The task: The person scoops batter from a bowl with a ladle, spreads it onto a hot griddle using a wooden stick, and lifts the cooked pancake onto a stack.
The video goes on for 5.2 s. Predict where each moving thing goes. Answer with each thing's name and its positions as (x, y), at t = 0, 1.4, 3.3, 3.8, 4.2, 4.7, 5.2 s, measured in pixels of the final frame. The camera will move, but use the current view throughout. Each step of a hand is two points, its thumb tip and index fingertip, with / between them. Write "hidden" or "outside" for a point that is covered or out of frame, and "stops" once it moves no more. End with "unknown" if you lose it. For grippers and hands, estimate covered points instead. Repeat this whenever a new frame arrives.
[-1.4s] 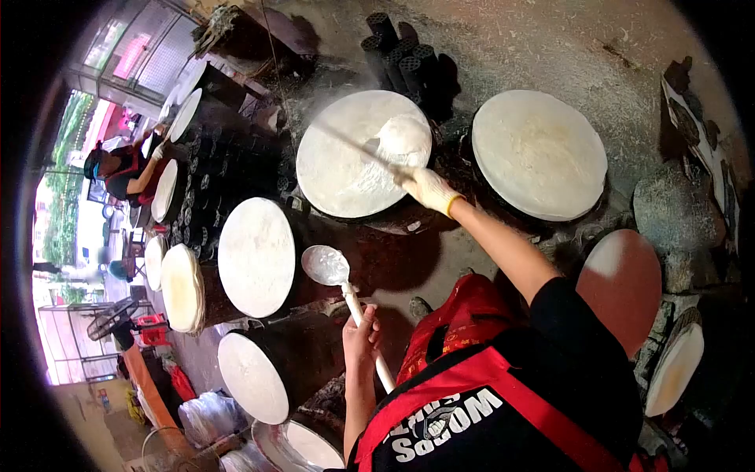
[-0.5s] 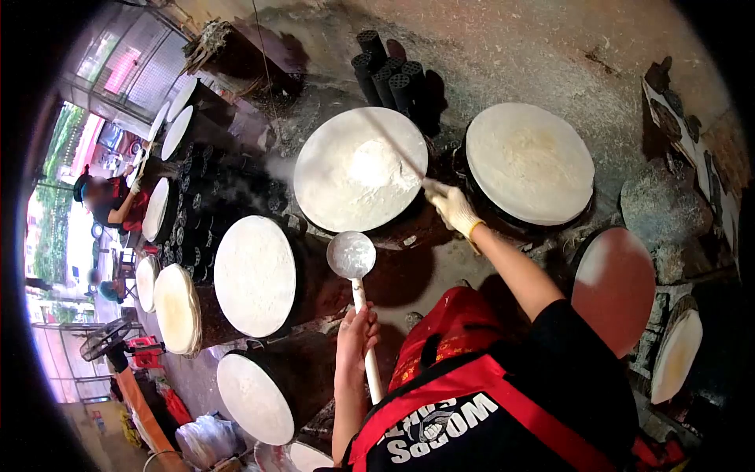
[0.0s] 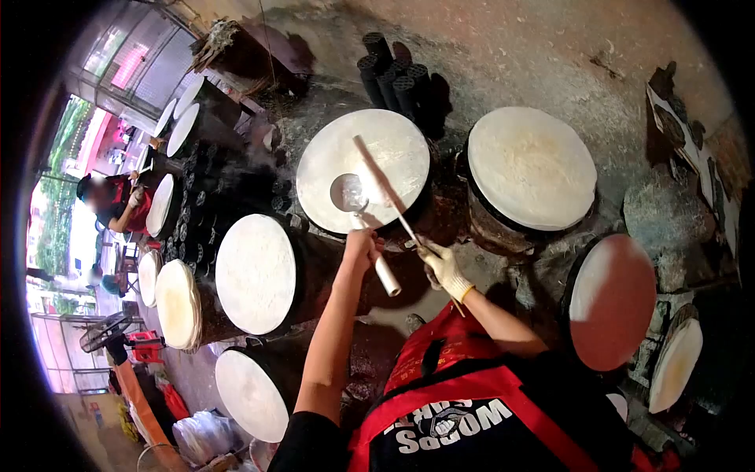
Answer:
metal ladle with white handle: (362, 227) (408, 276) (597, 200) (573, 152) (535, 89) (429, 172) (424, 198)
long flat wooden stick: (405, 222) (462, 177) (642, 438) (597, 243) (563, 193) (548, 197) (563, 204)
thin round pancake: (531, 168) (537, 165) (677, 366) stops
left hand: (372, 225)/(373, 229) (403, 289)/(415, 287) (598, 204)/(598, 209) (558, 157)/(561, 153) (536, 103)/(529, 99) (437, 178)/(433, 184) (438, 209)/(436, 210)
right hand: (421, 252)/(417, 241) (495, 201)/(500, 189) (634, 418)/(632, 414) (569, 281)/(584, 274) (548, 209)/(554, 204) (537, 212)/(537, 206) (557, 219)/(559, 213)

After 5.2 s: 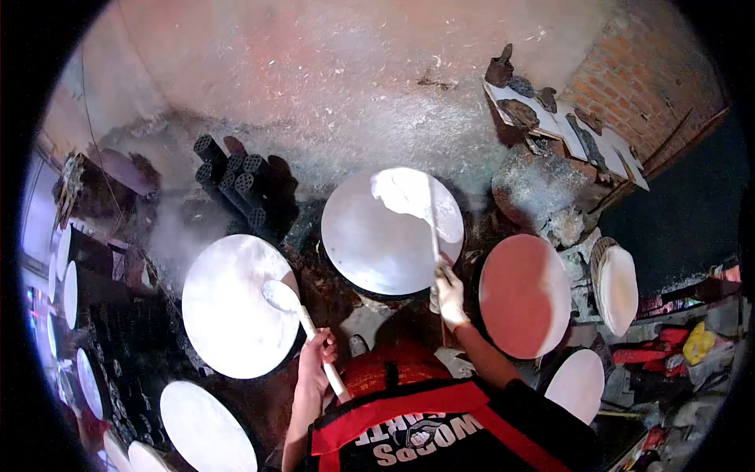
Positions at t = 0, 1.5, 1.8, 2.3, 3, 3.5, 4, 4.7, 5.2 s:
metal ladle with white handle: (308, 326) (366, 383) (359, 375) (316, 369) (282, 415) (318, 404) (368, 386) (367, 378) (360, 371)
long flat wooden stick: (436, 254) (417, 203) (441, 273) (448, 320) (369, 308) (384, 313) (430, 303) (438, 280) (424, 281)
left hand: (325, 331)/(324, 331) (385, 383)/(382, 380) (377, 375)/(372, 373) (335, 382)/(333, 376) (300, 426)/(301, 419) (337, 417)/(336, 408) (386, 395)/(383, 387) (378, 385)/(378, 381) (370, 384)/(369, 382)
right hand: (436, 273)/(436, 263) (457, 230)/(440, 222) (482, 280)/(468, 271) (477, 355)/(468, 345) (367, 327)/(368, 318) (393, 334)/(392, 320) (443, 329)/(435, 319) (436, 297)/(441, 283) (429, 308)/(429, 293)

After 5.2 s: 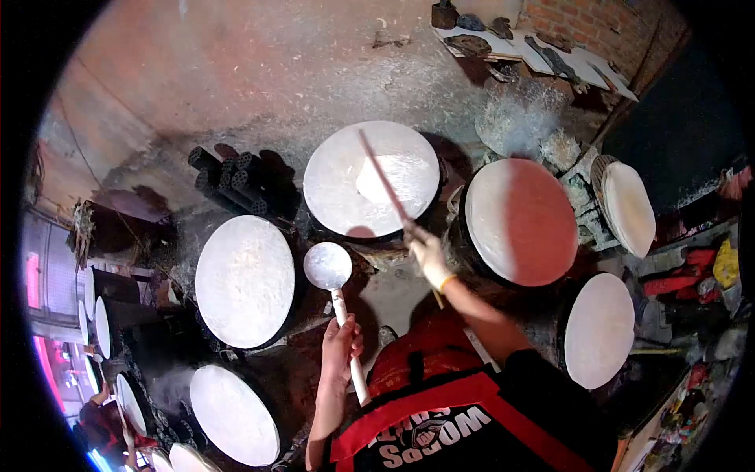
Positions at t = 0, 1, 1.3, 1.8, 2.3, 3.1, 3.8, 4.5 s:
metal ladle with white handle: (340, 307) (326, 268) (323, 296) (407, 234) (367, 254) (382, 343) (450, 271) (510, 414)
long flat wooden stick: (401, 215) (420, 211) (396, 251) (458, 222) (446, 238) (479, 246) (719, 208) (633, 266)
thin round pancake: (521, 222) (521, 222) (521, 222) (521, 222) (521, 222) (526, 220) (670, 162) (629, 209)
left hand: (351, 319)/(352, 318) (328, 275)/(332, 274) (335, 295)/(332, 300) (416, 236)/(408, 235) (364, 260)/(375, 256) (380, 347)/(381, 349) (445, 281)/(444, 276) (508, 413)/(511, 400)
right hand: (412, 241)/(409, 226) (432, 242)/(428, 228) (433, 293)/(427, 276) (469, 273)/(469, 256) (461, 298)/(464, 286) (508, 279)/(514, 262) (706, 202)/(701, 209) (637, 256)/(635, 258)

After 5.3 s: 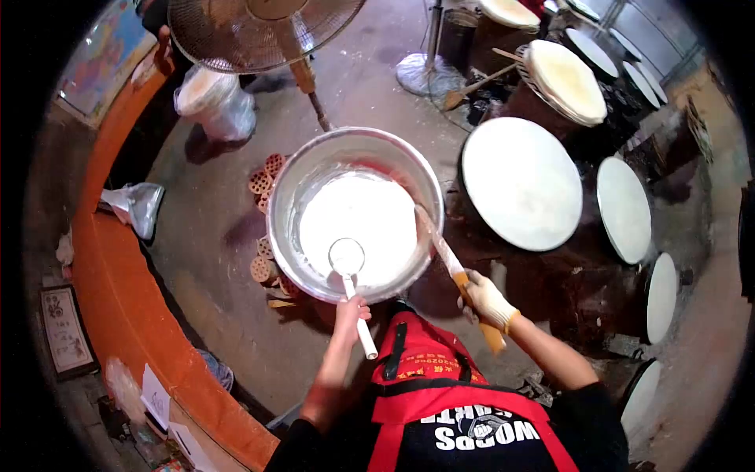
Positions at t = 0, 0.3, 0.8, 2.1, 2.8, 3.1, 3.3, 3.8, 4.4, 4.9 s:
metal ladle with white handle: (352, 293) (348, 230) (380, 235) (228, 204) (557, 393) outside outside outside (621, 471) (628, 425)
long flat wooden stick: (457, 274) (418, 237) (429, 253) (410, 264) (542, 426) outside outside outside outside outside
left hand: (363, 296)/(360, 296) (350, 233)/(346, 228) (381, 243)/(382, 239) (229, 204)/(237, 210) (551, 396)/(550, 395) outside outside outside (616, 471)/(618, 470) (621, 430)/(621, 427)
right hand: (465, 286)/(460, 273) (430, 247)/(429, 241) (452, 283)/(449, 259) (469, 316)/(455, 295) (489, 470)/(515, 470) outside outside outside outside outside

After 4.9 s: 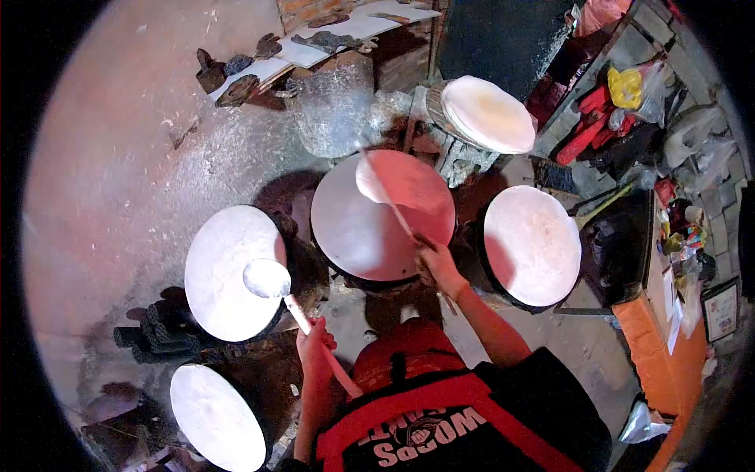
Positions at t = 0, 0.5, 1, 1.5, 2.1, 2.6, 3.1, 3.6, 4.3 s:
metal ladle with white handle: (301, 319) (308, 345) (336, 367) (373, 387) (377, 382) (330, 415) (321, 447) (342, 428) (400, 388)
long flat wooden stick: (407, 230) (405, 228) (406, 219) (408, 219) (452, 221) (420, 284) (355, 283) (363, 299) (454, 244)
left hand: (321, 320)/(318, 321) (325, 341)/(324, 345) (350, 362)/(352, 357) (392, 381)/(392, 375) (395, 379)/(395, 375) (348, 416)/(348, 412) (342, 450)/(340, 441) (364, 431)/(359, 419) (422, 385)/(416, 380)
right hand: (418, 247)/(412, 236) (429, 250)/(422, 245) (444, 233)/(431, 226) (449, 221)/(435, 217) (476, 242)/(466, 234) (425, 311)/(414, 307) (355, 300)/(354, 291) (379, 315)/(374, 300) (472, 263)/(461, 259)

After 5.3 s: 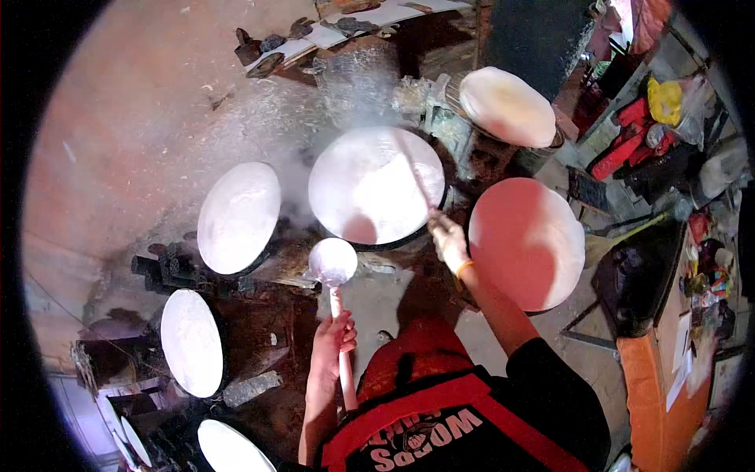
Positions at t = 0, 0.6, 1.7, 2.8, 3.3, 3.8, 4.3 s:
metal ladle with white handle: (336, 307) (369, 245) (375, 348) (488, 334) (421, 215) (410, 210) (569, 251)
long flat wooden stick: (431, 210) (404, 247) (531, 288) (576, 111) (493, 84) (475, 125) (565, 241)
thin round pancake: (526, 244) (526, 244) (529, 247) (550, 216) (527, 67) (516, 89) (616, 133)
left hand: (345, 316)/(347, 312) (371, 241)/(374, 243) (375, 352)/(381, 351) (484, 334)/(494, 330) (424, 220)/(429, 222) (415, 222)/(419, 224) (574, 258)/(569, 254)
right hand: (429, 230)/(427, 221) (419, 279)/(414, 267) (506, 260)/(507, 251) (595, 151)/(594, 151) (555, 80)/(552, 73) (511, 136)/(513, 126) (613, 269)/(609, 250)

